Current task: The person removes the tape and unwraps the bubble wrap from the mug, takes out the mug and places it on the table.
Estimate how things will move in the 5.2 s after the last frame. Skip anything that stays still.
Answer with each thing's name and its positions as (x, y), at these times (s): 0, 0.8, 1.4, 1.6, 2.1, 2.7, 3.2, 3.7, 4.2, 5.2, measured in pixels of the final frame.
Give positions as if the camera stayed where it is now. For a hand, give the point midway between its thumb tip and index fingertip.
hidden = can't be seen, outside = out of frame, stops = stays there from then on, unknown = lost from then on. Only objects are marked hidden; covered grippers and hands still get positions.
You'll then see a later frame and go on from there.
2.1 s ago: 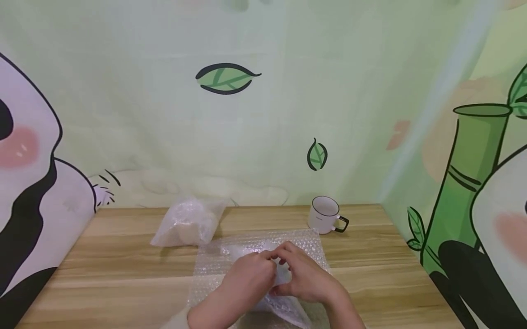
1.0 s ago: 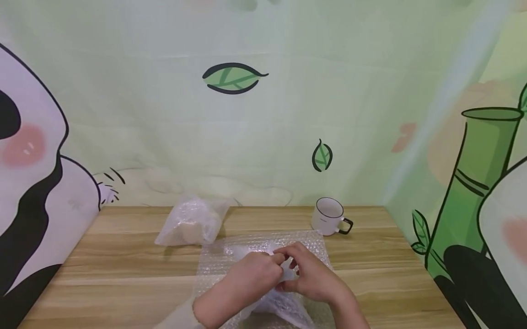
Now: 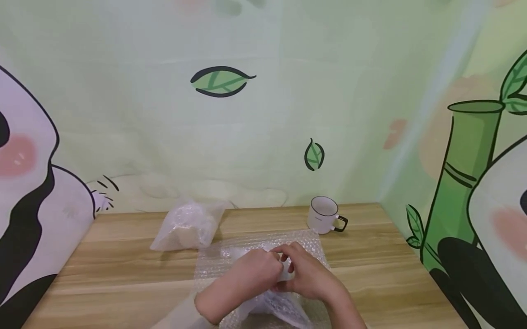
left hand: (270, 263) (270, 261) (272, 264) (272, 264) (269, 263) (271, 263) (271, 264) (271, 262) (270, 260) (262, 249)

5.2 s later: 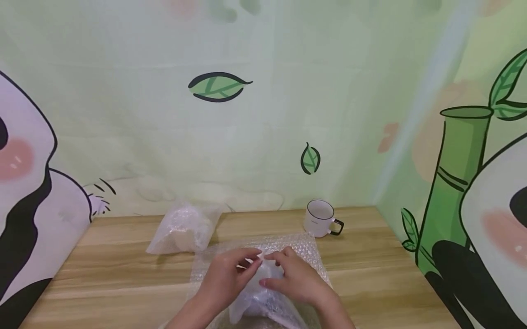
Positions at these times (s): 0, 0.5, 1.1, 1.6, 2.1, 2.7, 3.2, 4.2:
bubble wrap sheet: (261, 292) (254, 291) (249, 289) stops
left hand: (259, 251) (241, 261) (209, 271) (217, 276) (242, 275) (242, 274) (241, 270) (238, 274)

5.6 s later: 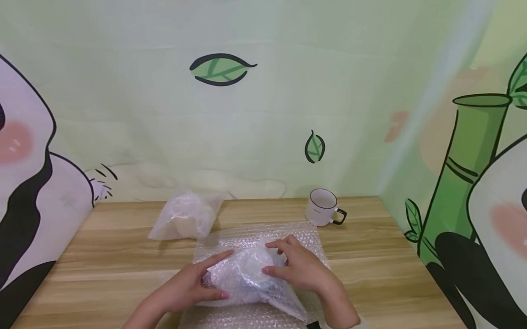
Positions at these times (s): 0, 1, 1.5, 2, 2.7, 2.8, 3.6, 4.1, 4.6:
left hand: (230, 264) (237, 258) (254, 255) stops
right hand: (261, 250) (261, 250) (261, 251) (260, 251) (263, 250) (266, 248) (289, 236) (299, 244) (308, 241)

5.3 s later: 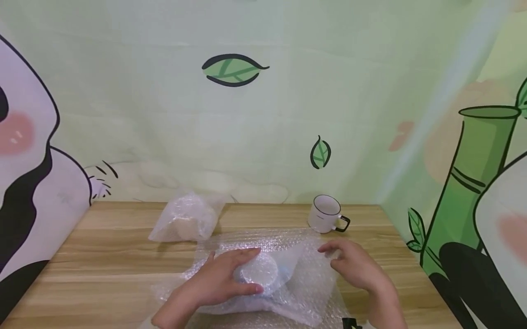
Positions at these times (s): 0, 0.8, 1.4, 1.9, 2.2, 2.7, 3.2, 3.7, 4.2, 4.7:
right hand: (319, 250) (291, 248) (289, 252) (293, 258) (296, 262) (297, 261) (297, 257) (284, 283) (281, 288) (283, 288)

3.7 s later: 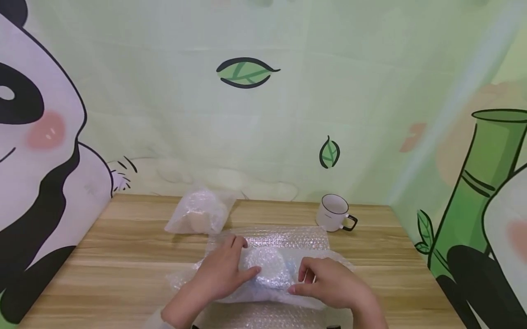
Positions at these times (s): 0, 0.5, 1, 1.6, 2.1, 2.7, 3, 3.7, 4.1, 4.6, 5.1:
bubble wrap sheet: (265, 275) (265, 276) (266, 276) (266, 275) (266, 278) (266, 281) (266, 283) (265, 286) (266, 286) (265, 285) (266, 280)
left hand: (252, 251) (251, 255) (245, 258) (244, 262) (244, 267) (241, 287) (238, 303) (240, 327) (249, 300) stops
right hand: (290, 276) (286, 281) (288, 281) (288, 284) (289, 292) (288, 310) (288, 318) (286, 326) (289, 296) stops

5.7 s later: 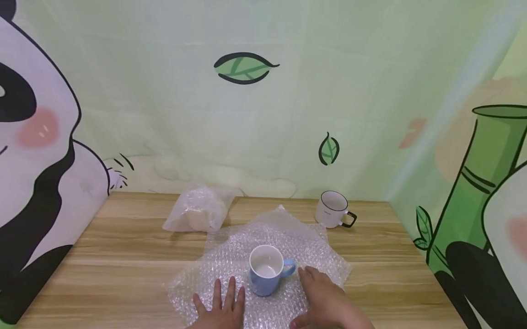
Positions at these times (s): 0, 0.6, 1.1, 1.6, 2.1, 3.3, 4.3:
left hand: (246, 301) (238, 291) (240, 287) (243, 288) (243, 288) (244, 290) (241, 292)
right hand: (289, 284) (287, 261) (282, 262) (282, 261) (283, 260) (290, 262) (299, 274)

